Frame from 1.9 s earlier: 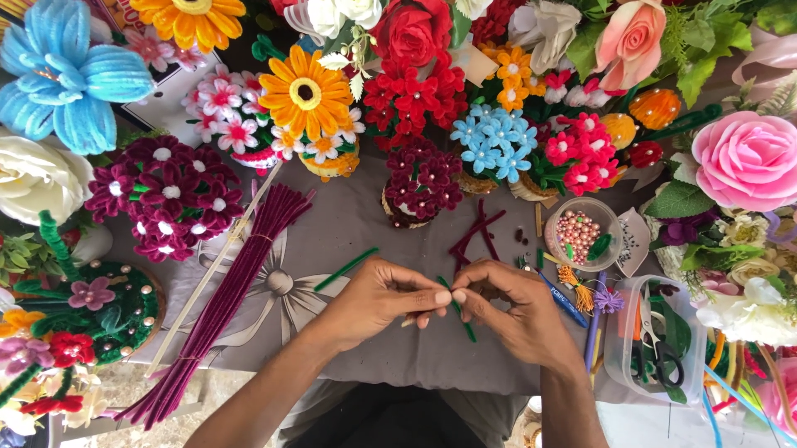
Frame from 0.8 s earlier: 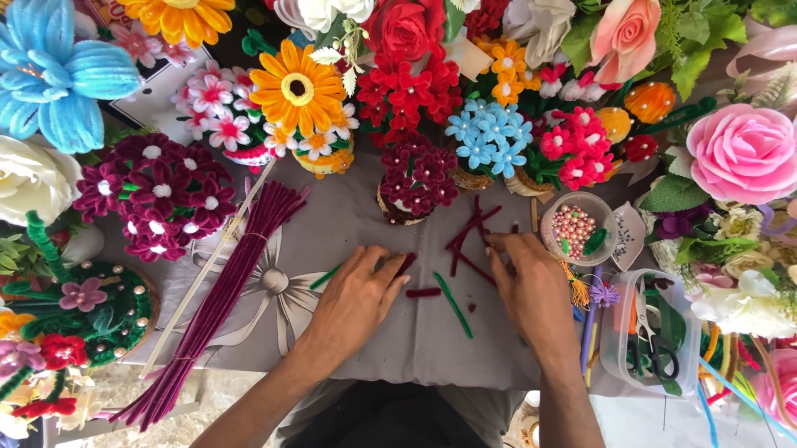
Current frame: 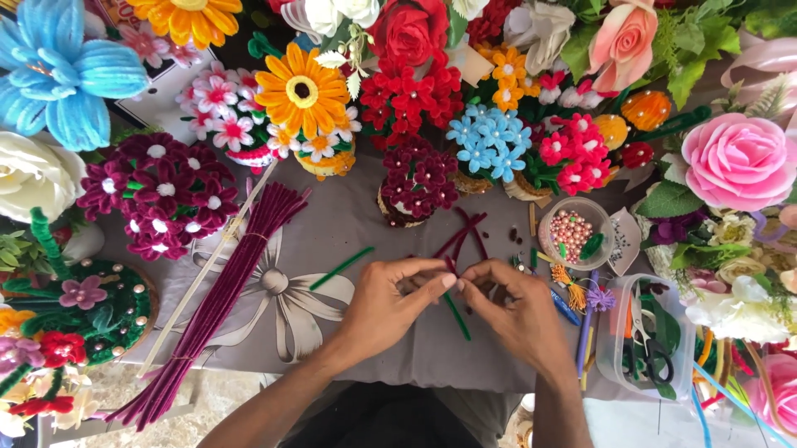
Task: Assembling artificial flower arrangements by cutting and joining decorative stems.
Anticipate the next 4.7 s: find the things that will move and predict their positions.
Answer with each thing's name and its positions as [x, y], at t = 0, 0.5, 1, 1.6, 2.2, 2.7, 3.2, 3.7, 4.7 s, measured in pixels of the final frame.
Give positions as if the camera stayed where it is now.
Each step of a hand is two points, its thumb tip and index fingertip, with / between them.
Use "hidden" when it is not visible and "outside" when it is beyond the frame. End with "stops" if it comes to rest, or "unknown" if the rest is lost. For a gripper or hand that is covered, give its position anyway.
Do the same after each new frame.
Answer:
cut burgundy pipe cleaner piece: [452, 270] [458, 307] [419, 273] [406, 276] [400, 273] [417, 299] [418, 297] [425, 298] [426, 295]
left hand: [452, 283]/[451, 266] [449, 278]/[453, 271] [395, 248]/[399, 245] [397, 263]/[402, 265] [385, 259]/[395, 259] [411, 284]/[427, 289] [420, 291]/[428, 293] [429, 294]/[432, 309] [424, 291]/[433, 300]
right hand: [461, 286]/[458, 287] [452, 294]/[450, 303] [447, 302]/[442, 305] [442, 307]/[441, 308] [439, 302]/[440, 298] [434, 303]/[434, 304] [435, 296]/[434, 300] [436, 290]/[437, 300] [438, 297]/[434, 291]

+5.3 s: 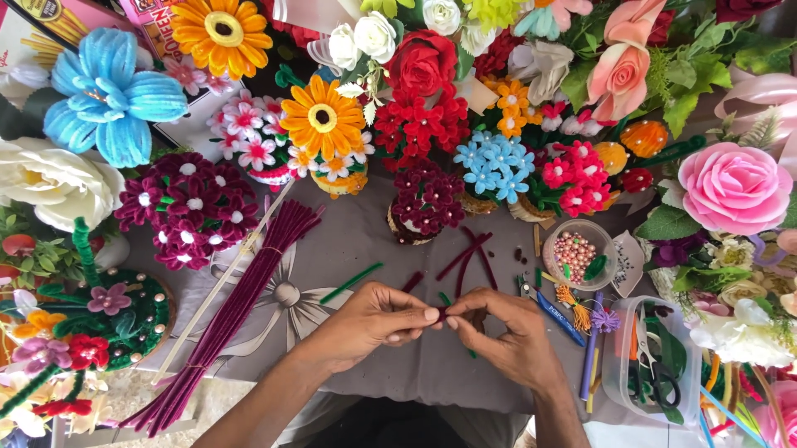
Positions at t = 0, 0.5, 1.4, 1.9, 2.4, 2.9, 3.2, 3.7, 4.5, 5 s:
cut burgundy pipe cleaner piece: [441, 315] [438, 318] [440, 306] [441, 305] [438, 305] [442, 316] [440, 327] [432, 310] [420, 294] [421, 295]
left hand: [437, 315]/[444, 325] [434, 324]/[440, 331] [433, 307]/[443, 309] [434, 311]/[445, 313] [433, 308]/[442, 305] [435, 322]/[444, 318] [434, 329]/[446, 327] [424, 325]/[436, 311] [379, 287]/[383, 277] [401, 302]/[404, 282]
right hand: [450, 324]/[447, 313] [446, 335]/[444, 328] [450, 314]/[450, 307] [453, 311]/[449, 307] [453, 313]/[452, 296] [453, 321]/[443, 314] [450, 328]/[442, 323] [446, 312]/[440, 314] [442, 293]/[434, 291] [453, 311]/[458, 307]

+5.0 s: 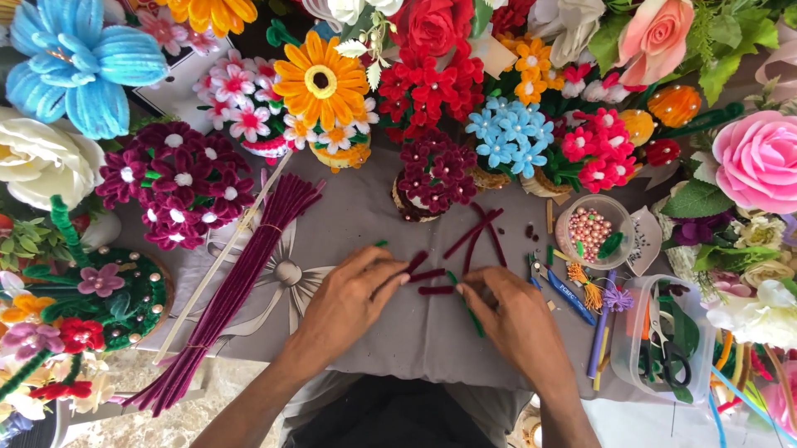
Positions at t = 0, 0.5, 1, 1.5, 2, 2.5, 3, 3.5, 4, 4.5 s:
short green pipe cleaner stem: [467, 304] [469, 295] [471, 290] [474, 297] [486, 289] [470, 285] [471, 284] [469, 284] [496, 278] [489, 283]
cut burgundy pipe cleaner piece: [427, 275] [429, 274] [443, 282] [453, 267] [449, 263] [454, 258] [457, 262] [459, 264] [475, 264] [467, 270]
left hand: [406, 282]/[409, 262] [416, 280]/[417, 273] [442, 287]/[448, 283] [453, 277]/[456, 268] [447, 264]/[447, 256] [451, 269]/[456, 255] [453, 271]/[459, 259] [453, 275]/[457, 261] [414, 278]/[412, 264] [421, 271]/[425, 263]
right hand: [461, 291]/[465, 286] [468, 302]/[477, 306] [459, 298]/[455, 276] [468, 283]/[463, 281] [479, 282]/[479, 273] [465, 288]/[459, 284] [463, 285]/[460, 281] [464, 283]/[461, 277] [492, 278]/[489, 276] [485, 282]/[483, 282]

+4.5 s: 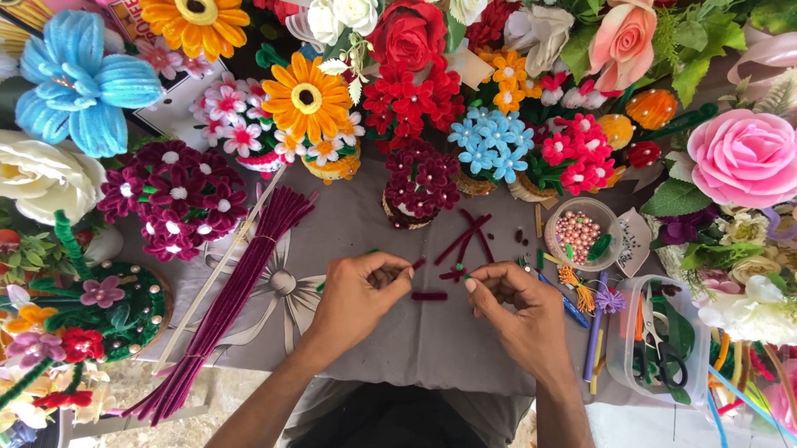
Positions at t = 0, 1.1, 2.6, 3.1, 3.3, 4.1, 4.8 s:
short green pipe cleaner stem: [471, 284] [449, 292] [454, 274] [482, 275] [468, 291] [448, 307] [449, 302]
short folded burgundy pipe cleaner: [413, 268] [432, 263] [447, 268] [467, 269] [456, 283] [432, 311] [430, 303]
short folded burgundy pipe cleaner: [430, 296] [430, 296] [430, 296] [431, 296] [436, 287] [441, 293] [441, 278]
cut burgundy pipe cleaner piece: [453, 274] [438, 290] [447, 270] [467, 266] [457, 281] [431, 308] [429, 301]
left hand: [410, 276]/[414, 269] [434, 275]/[435, 266] [439, 275]/[441, 266] [424, 302]/[417, 298] [422, 298]/[418, 294] [441, 279]/[436, 260] [438, 279]/[439, 273]
right hand: [471, 285]/[470, 285] [447, 291]/[447, 291] [456, 274]/[454, 281] [483, 276]/[484, 280] [471, 293]/[471, 296] [448, 312]/[445, 311] [445, 305]/[443, 303]

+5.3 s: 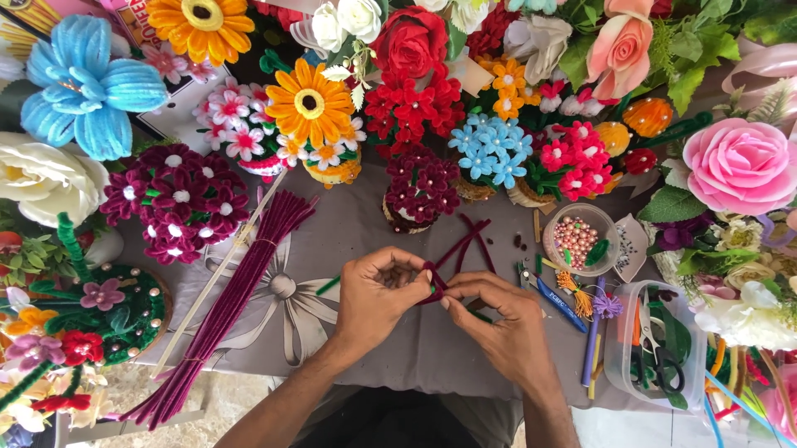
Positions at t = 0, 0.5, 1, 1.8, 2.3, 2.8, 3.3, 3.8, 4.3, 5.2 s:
short green pipe cleaner stem: [464, 307] [449, 293] [449, 293] [450, 294] [445, 284] [445, 287] [448, 306] [449, 297] hidden hidden
short folded burgundy pipe cleaner: [431, 296] [440, 290] [443, 286] [433, 307] [440, 278] [440, 278] [435, 273] [431, 280] [427, 278] hidden
cut burgundy pipe cleaner piece: [430, 297] [440, 291] [443, 288] [430, 310] [440, 278] [440, 278] [435, 273] [431, 280] [427, 278] hidden
left hand: [429, 273]/[427, 275] [430, 278]/[431, 274] [437, 286]/[427, 264] [442, 296]/[450, 285] [433, 291]/[442, 273] [425, 294]/[431, 283] [404, 285]/[428, 272] [413, 288]/[415, 289] [406, 285]/[408, 302] [412, 304]/[420, 310]
right hand: [444, 303]/[442, 297] [450, 294]/[448, 294] [455, 292]/[453, 293] [452, 296]/[447, 297] [448, 290]/[440, 288] [444, 295]/[442, 294] [439, 297]/[441, 270] [425, 291]/[425, 276] [437, 284]/[432, 280] [427, 307]/[422, 297]

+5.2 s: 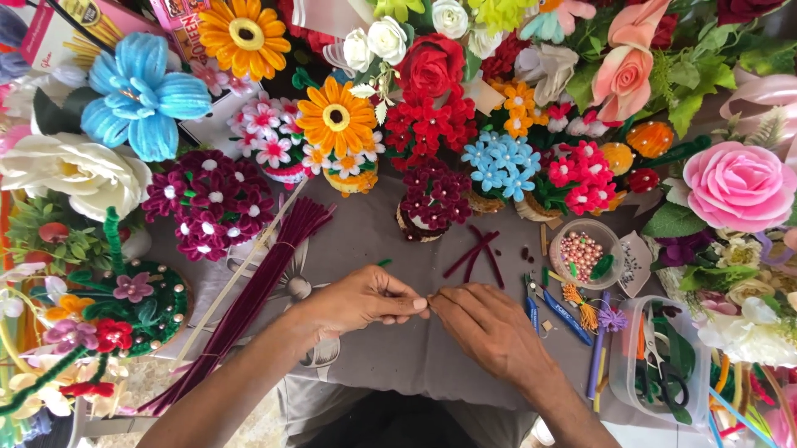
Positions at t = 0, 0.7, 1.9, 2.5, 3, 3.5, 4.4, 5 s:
left hand: [424, 308]/[431, 316] [427, 307]/[430, 317] [427, 324]/[410, 338] [424, 313]/[427, 332] [419, 299]/[422, 298] [425, 289]/[431, 309] [421, 300]/[431, 306] [429, 286]/[429, 305]
right hand: [439, 311]/[435, 302] [439, 309]/[435, 301] [438, 323]/[430, 323] [435, 325]/[433, 312] [439, 291]/[438, 310] [437, 301]/[430, 287] [442, 299]/[443, 315] [446, 298]/[438, 290]

